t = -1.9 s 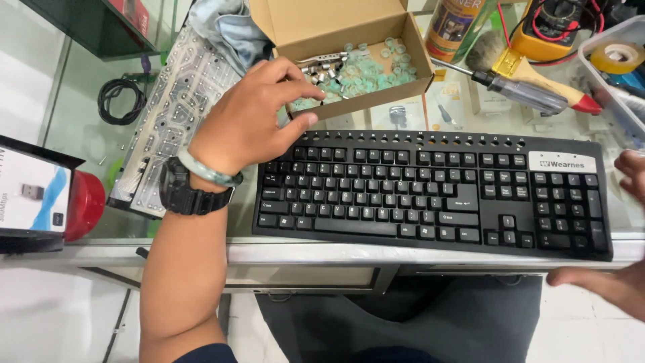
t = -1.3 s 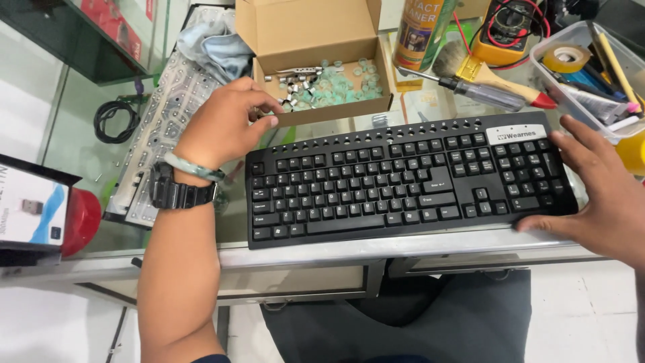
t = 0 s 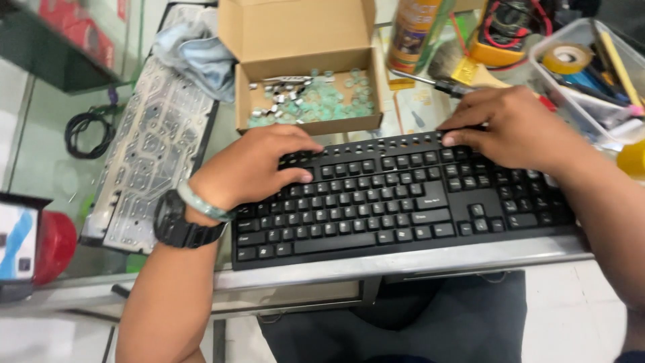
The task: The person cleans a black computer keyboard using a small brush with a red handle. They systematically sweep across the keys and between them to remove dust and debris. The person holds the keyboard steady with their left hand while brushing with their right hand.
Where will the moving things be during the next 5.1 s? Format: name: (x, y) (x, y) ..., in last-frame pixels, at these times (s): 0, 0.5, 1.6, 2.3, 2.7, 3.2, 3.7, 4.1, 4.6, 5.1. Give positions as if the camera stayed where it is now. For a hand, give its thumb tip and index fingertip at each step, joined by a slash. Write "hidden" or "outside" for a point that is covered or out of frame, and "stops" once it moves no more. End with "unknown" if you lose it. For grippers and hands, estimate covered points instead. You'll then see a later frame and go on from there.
wooden paintbrush with red-tipped handle: (478, 76) (478, 76) (389, 73) (280, 123) (361, 117) (404, 109) (456, 110) (485, 139) (610, 134) (553, 102)
left hand: (311, 180)/(324, 150) (305, 178)/(309, 170) (207, 165)/(243, 160) (241, 179)/(231, 154) (240, 174)/(242, 163) (239, 172)/(237, 166) (236, 172)/(236, 165) (233, 175)/(238, 167) (236, 177)/(238, 171) (239, 176)/(240, 168)
right hand: (444, 141)/(441, 132) (629, 14)/(607, 6) (424, 88)/(420, 57) (298, 125)/(286, 114) (382, 110)/(379, 110) (418, 106)/(424, 101) (466, 99)/(503, 104) (496, 131)/(513, 135) (623, 116)/(625, 125) (576, 99)/(587, 110)

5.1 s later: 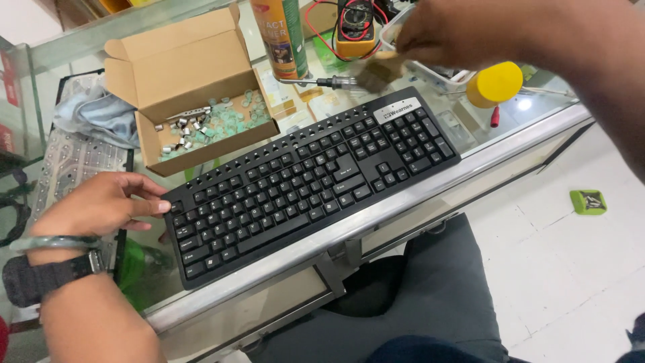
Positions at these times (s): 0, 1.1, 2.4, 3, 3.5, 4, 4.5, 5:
wooden paintbrush with red-tipped handle: (395, 63) (378, 139) (454, 73) (369, 135) (350, 62) (222, 175) (206, 207) (333, 145)
right hand: (405, 55)/(418, 61) (381, 128)/(381, 119) (452, 63)/(459, 64) (366, 122)/(362, 128) (351, 49)/(354, 44) (211, 185)/(246, 176) (208, 217)/(212, 211) (326, 152)/(367, 124)

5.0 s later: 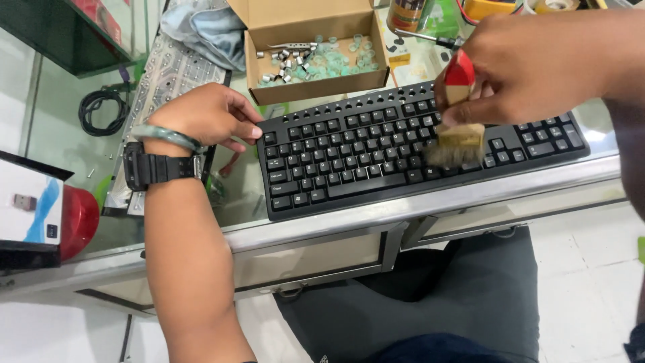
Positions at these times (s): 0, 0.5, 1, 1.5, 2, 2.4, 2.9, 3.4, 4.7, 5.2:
wooden paintbrush with red-tipped handle: (459, 116) (366, 118) (448, 103) (295, 88) (281, 102) (321, 95) (284, 124) (289, 109) (434, 55) (563, 21)
left hand: (258, 131)/(259, 128) (260, 135)/(262, 127) (260, 132)/(263, 126) (256, 129)/(263, 124) (249, 130)/(257, 131) (249, 124)/(259, 124) (275, 89)/(268, 83) (249, 110)/(229, 51) (260, 121)/(224, 93) (258, 123)/(224, 103)
right hand: (447, 122)/(513, 99) (366, 137)/(341, 117) (431, 110)/(451, 105) (283, 94)/(310, 100) (278, 98)/(278, 100) (311, 97)/(330, 98) (288, 133)/(290, 125) (303, 119)/(295, 106) (434, 56)/(438, 51) (566, 23)/(571, 17)

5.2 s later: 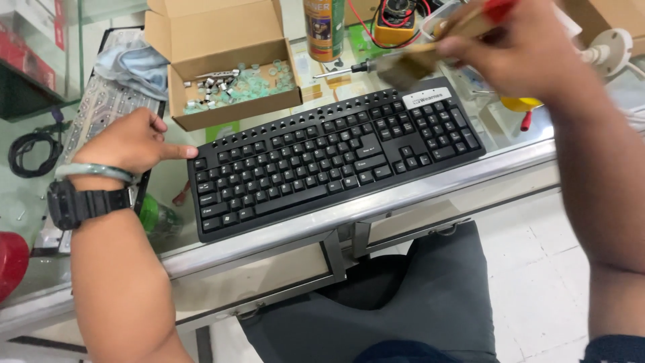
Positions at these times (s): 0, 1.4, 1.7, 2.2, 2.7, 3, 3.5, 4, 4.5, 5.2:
wooden paintbrush with red-tipped handle: (441, 46) (491, 54) (525, 81) (488, 101) (473, 138) (475, 140) (426, 166) (220, 278) (335, 192) (382, 153)
left hand: (197, 152)/(163, 136) (198, 154)/(166, 135) (198, 153)/(166, 134) (199, 153)/(167, 130) (202, 149)/(169, 130) (202, 148)/(170, 132) (202, 147)/(195, 151) stops
right hand: (443, 48)/(448, 43) (478, 74)/(475, 66) (528, 80)/(519, 70) (501, 126)/(483, 113) (467, 144)/(458, 137) (465, 150)/(457, 139) (425, 176)/(424, 174) (219, 291)/(222, 285) (354, 206)/(325, 200) (383, 159)/(367, 152)

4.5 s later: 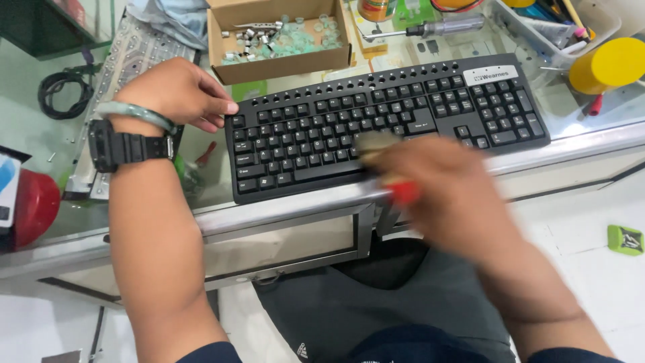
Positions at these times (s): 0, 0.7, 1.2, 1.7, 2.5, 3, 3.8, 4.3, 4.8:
wooden paintbrush with red-tipped handle: (385, 166) (440, 129) (317, 126) (259, 164) (227, 117) (233, 165) (239, 92) (235, 88) (245, 103)
left hand: (236, 109)/(232, 113) (237, 110)/(232, 115) (240, 112)/(232, 117) (240, 111)/(236, 117) (230, 112)/(224, 119) (234, 107)/(235, 112) (228, 110)/(226, 116) (223, 109)/(219, 116) (217, 110)/(233, 109)
right hand: (403, 183)/(375, 174) (440, 137)/(424, 127) (323, 133)/(324, 136) (255, 173)/(256, 158) (222, 117)/(221, 120) (229, 170)/(247, 164) (239, 86)/(238, 95) (222, 90)/(247, 92) (228, 107)/(258, 106)

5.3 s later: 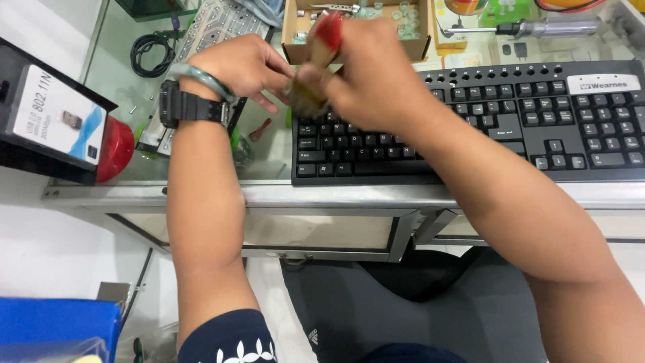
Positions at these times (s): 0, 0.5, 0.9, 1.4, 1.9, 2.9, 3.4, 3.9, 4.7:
wooden paintbrush with red-tipped handle: (315, 67) (321, 59) (310, 47) (347, 39) (381, 61) (340, 122) (359, 83) (345, 106) (346, 79)
left hand: (286, 85)/(280, 92) (347, 184)/(319, 134) (346, 179)/(318, 138) (364, 182)/(349, 135) (327, 145)/(321, 107) (348, 181)/(305, 110) (337, 178)/(301, 113) (336, 177)/(306, 113) (336, 175)/(317, 117)
right hand: (303, 64)/(327, 64) (308, 61)/(324, 52) (294, 56)/(314, 49) (332, 49)/(348, 38) (362, 69)/(377, 54) (340, 129)/(347, 115) (346, 102)/(347, 94) (346, 131)/(344, 113) (339, 101)/(335, 95)

